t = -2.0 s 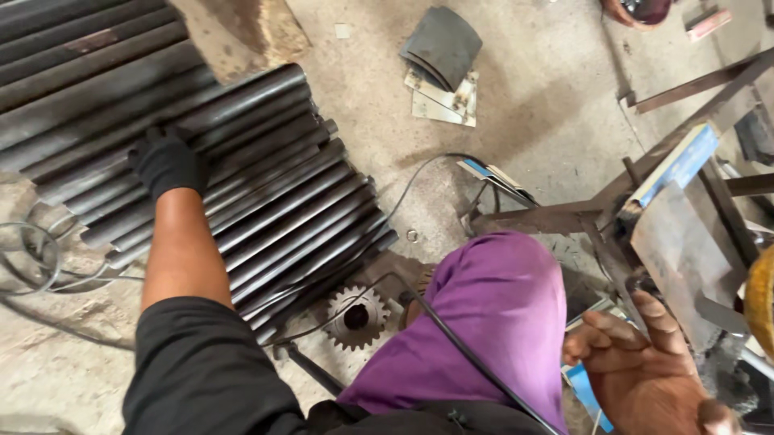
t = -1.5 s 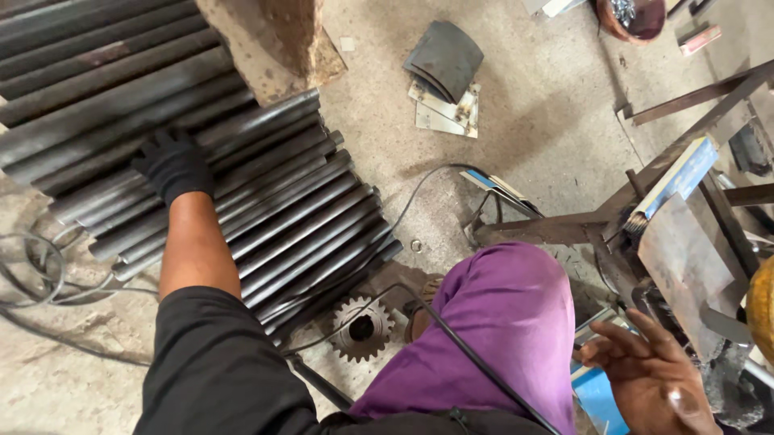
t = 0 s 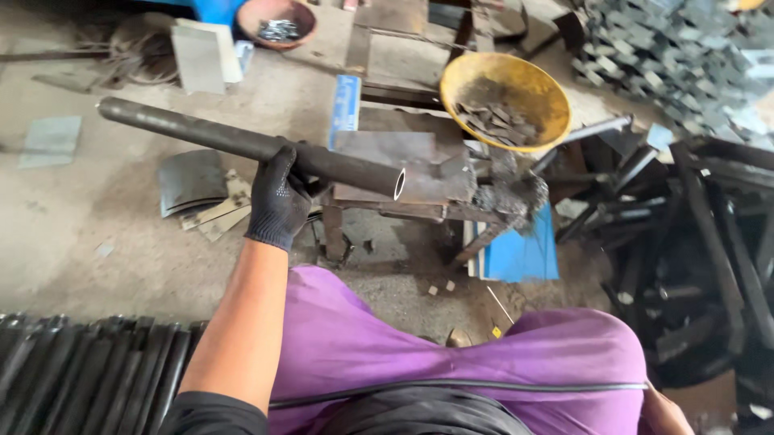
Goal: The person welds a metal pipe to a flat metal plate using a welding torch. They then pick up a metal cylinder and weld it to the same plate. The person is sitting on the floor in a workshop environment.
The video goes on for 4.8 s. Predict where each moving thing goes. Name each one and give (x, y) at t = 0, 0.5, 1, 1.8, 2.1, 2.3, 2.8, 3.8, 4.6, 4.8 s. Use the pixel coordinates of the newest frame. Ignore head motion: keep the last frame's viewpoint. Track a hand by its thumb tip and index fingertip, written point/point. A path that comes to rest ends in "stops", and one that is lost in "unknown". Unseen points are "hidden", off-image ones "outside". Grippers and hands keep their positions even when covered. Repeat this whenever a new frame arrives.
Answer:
dark steel pipe: (252, 145) (271, 151) (274, 147) (298, 154) (299, 153) (296, 152) (299, 155) (281, 110) (299, 115) (297, 114)
welding electrode holder with rod: hidden (669, 373) (618, 190) (481, 184) (478, 183) (457, 188) (486, 192) (609, 166) (591, 172) (589, 169)
left hand: (288, 152)/(287, 142) (321, 158)/(316, 147) (331, 156)/(323, 143) (344, 165)/(337, 153) (346, 164)/(341, 154) (347, 164)/(340, 152) (350, 166)/(344, 153) (354, 139)/(328, 125) (358, 140)/(336, 127) (357, 140)/(336, 126)
right hand: (624, 365)/(614, 374) (672, 384)/(670, 374) (640, 211)/(611, 192) (515, 196)/(479, 184) (511, 195)/(476, 183) (496, 197)/(458, 189) (512, 211)/(476, 198) (567, 199)/(610, 164) (556, 207)/(590, 170) (555, 208)/(587, 172)

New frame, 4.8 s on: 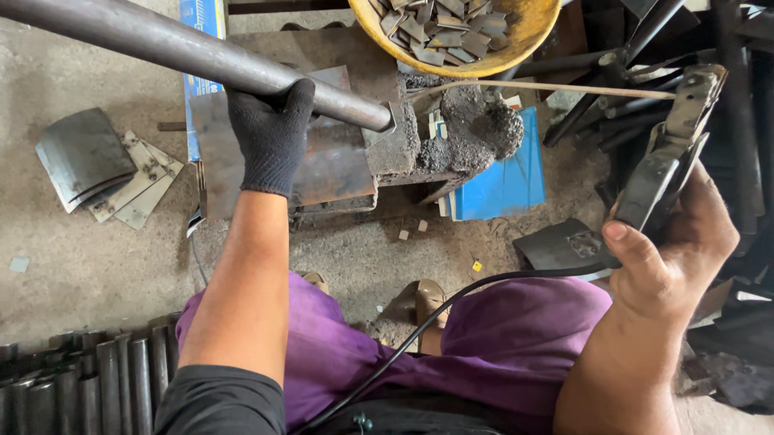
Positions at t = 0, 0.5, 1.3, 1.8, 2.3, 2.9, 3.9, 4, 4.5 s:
dark steel pipe: (208, 58) (198, 57) (207, 57) (211, 58) (210, 60) (218, 66) (223, 57) (223, 53) (239, 46)
welding electrode holder with rod: (665, 157) (656, 160) (618, 173) (584, 178) (585, 171) (625, 152) (571, 181) (571, 181) (587, 189)
left hand: (307, 86)/(272, 67) (314, 90)/(275, 70) (321, 89)/(279, 71) (321, 88)/(281, 71) (314, 86)/(278, 70) (319, 93)/(278, 75) (329, 90)/(290, 72) (325, 87)/(289, 67) (334, 87)/(292, 61)
right hand: (611, 227)/(653, 150) (605, 223)/(651, 145) (562, 234)/(623, 149) (526, 236)/(583, 160) (530, 231)/(581, 161) (576, 207)/(616, 143) (512, 238)/(569, 167) (514, 240)/(570, 170) (529, 243)/(580, 179)

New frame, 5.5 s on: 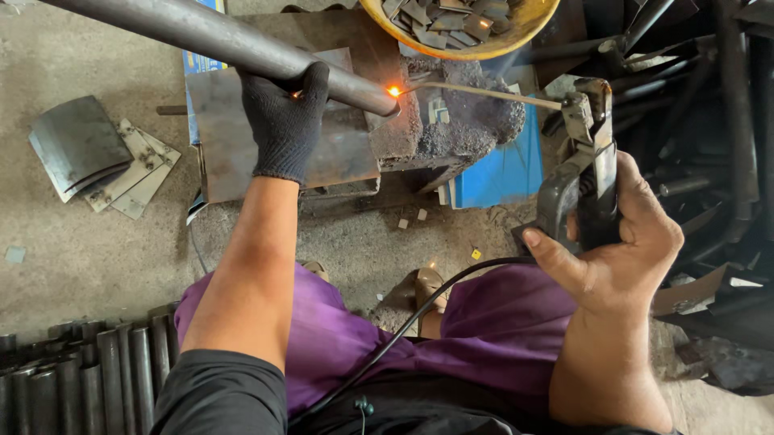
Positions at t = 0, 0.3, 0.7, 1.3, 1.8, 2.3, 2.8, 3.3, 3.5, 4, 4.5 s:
dark steel pipe: (230, 41) (226, 37) (232, 35) (238, 34) (233, 42) (239, 42) (218, 46) (233, 22) (217, 24) (225, 22) (266, 24)
welding electrode holder with rod: (588, 167) (584, 165) (591, 171) (601, 168) (579, 156) (597, 156) (664, 157) (544, 250) (508, 268) (491, 264) (500, 250)
left hand: (322, 69)/(275, 47) (319, 67)/(279, 47) (323, 63)/(276, 41) (320, 63)/(270, 39) (318, 63)/(280, 46) (317, 61)/(275, 43) (324, 73)/(277, 55) (293, 36)/(259, 24) (292, 36)/(254, 21) (301, 37)/(264, 21) (297, 27)/(264, 17)
right hand: (523, 229)/(590, 144) (519, 229)/(580, 155) (524, 231)/(576, 157) (537, 226)/(589, 154) (519, 219)/(580, 140) (541, 221)/(595, 159) (580, 215)/(678, 149) (506, 272)/(561, 216) (488, 289)/(525, 235) (463, 281)/(489, 233) (468, 263)/(505, 217)

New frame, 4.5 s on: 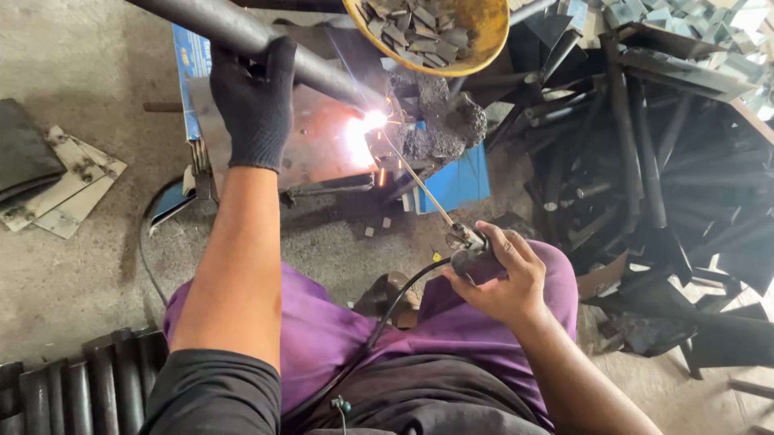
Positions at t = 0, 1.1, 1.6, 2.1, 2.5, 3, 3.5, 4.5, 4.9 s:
dark steel pipe: (260, 42) (228, 34) (210, 40) (143, 55) (259, 31) (258, 30) (161, 22) (137, 26) (158, 31)
welding electrode holder with rod: (478, 254) (496, 240) (576, 228) (517, 209) (504, 191) (465, 208) (440, 201) (437, 207) (445, 203)
flat rectangular metal plate: (294, 130) (294, 130) (294, 130) (294, 130) (216, 73) (374, 31) (356, 16) (333, 16) (335, 26)
left hand: (291, 48)/(257, 36) (288, 48)/(257, 33) (275, 54)/(238, 34) (212, 32)/(177, 37) (303, 30)/(269, 11) (306, 29)/(289, 28) (251, 38)/(223, 31) (223, 30)/(192, 23) (218, 23)/(187, 18)
right hand: (448, 268)/(482, 224) (469, 256)/(502, 207) (534, 242)/(575, 202) (535, 198)/(512, 194) (488, 201)/(495, 179) (436, 229)/(466, 187) (419, 227)/(449, 183) stops

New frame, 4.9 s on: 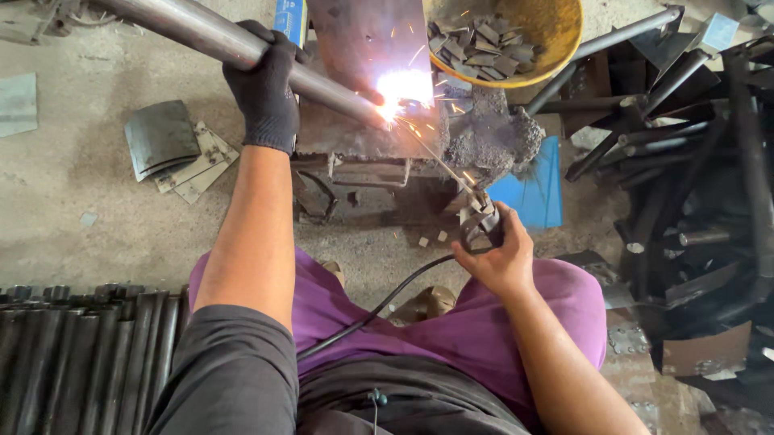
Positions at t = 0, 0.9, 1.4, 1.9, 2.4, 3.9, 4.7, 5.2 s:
dark steel pipe: (242, 48) (252, 49) (258, 51) (271, 54) (272, 57) (262, 60) (434, 221) (398, 266)
welding electrode holder with rod: (481, 221) (495, 217) (498, 221) (484, 220) (476, 224) (636, 332) hidden hidden
flat rectangular metal plate: (373, 43) (372, 53) (376, 55) (378, 59) (378, 60) (439, 81) (411, 254) (388, 235)
left hand: (288, 43)/(264, 38) (288, 42)/(267, 37) (287, 39)/(267, 36) (296, 40)/(271, 34) (298, 42)/(276, 37) (325, 68)/(304, 58) (417, 232)/(433, 217) (400, 276)/(403, 280)
right hand: (456, 243)/(493, 204) (460, 242)/(492, 211) (460, 239)/(497, 204) (454, 240)/(493, 201) (455, 244)/(489, 205) (623, 316)/(631, 333) (557, 221)/(568, 222) (554, 232)/(565, 232)

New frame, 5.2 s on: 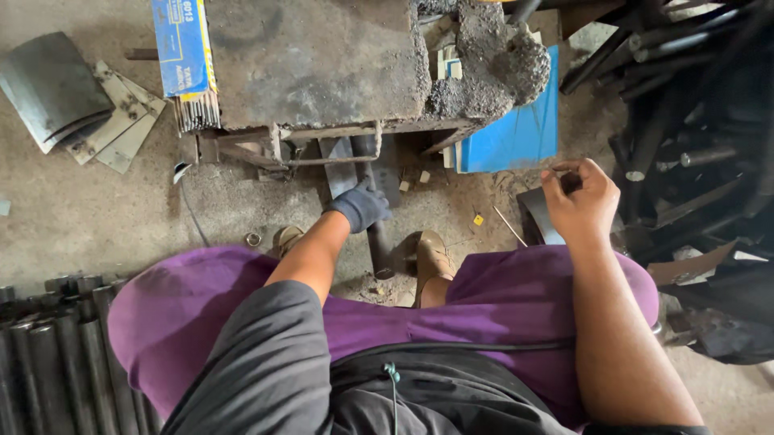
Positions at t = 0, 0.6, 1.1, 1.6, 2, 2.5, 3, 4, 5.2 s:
dark steel pipe: (373, 205) (382, 200) (376, 197) (380, 203) (380, 198) stops
flat rectangular metal plate: (357, 175) (371, 171) (375, 179) (375, 183) (369, 179) stops
left hand: (376, 215)/(379, 219) (390, 222)/(389, 212) (393, 237)/(370, 221) (399, 245)/(375, 232) (400, 245)/(379, 235) (403, 225)/(380, 210) (404, 218)/(379, 203) (405, 278)/(433, 256) (321, 211)/(295, 149)
right hand: (545, 171)/(558, 170) (531, 147)/(543, 141) (517, 158)/(529, 152) (514, 146)/(522, 143) (520, 147)/(528, 144) (524, 153)/(532, 151) (525, 154)/(532, 152) (518, 164)/(527, 158) (522, 166)/(530, 161)

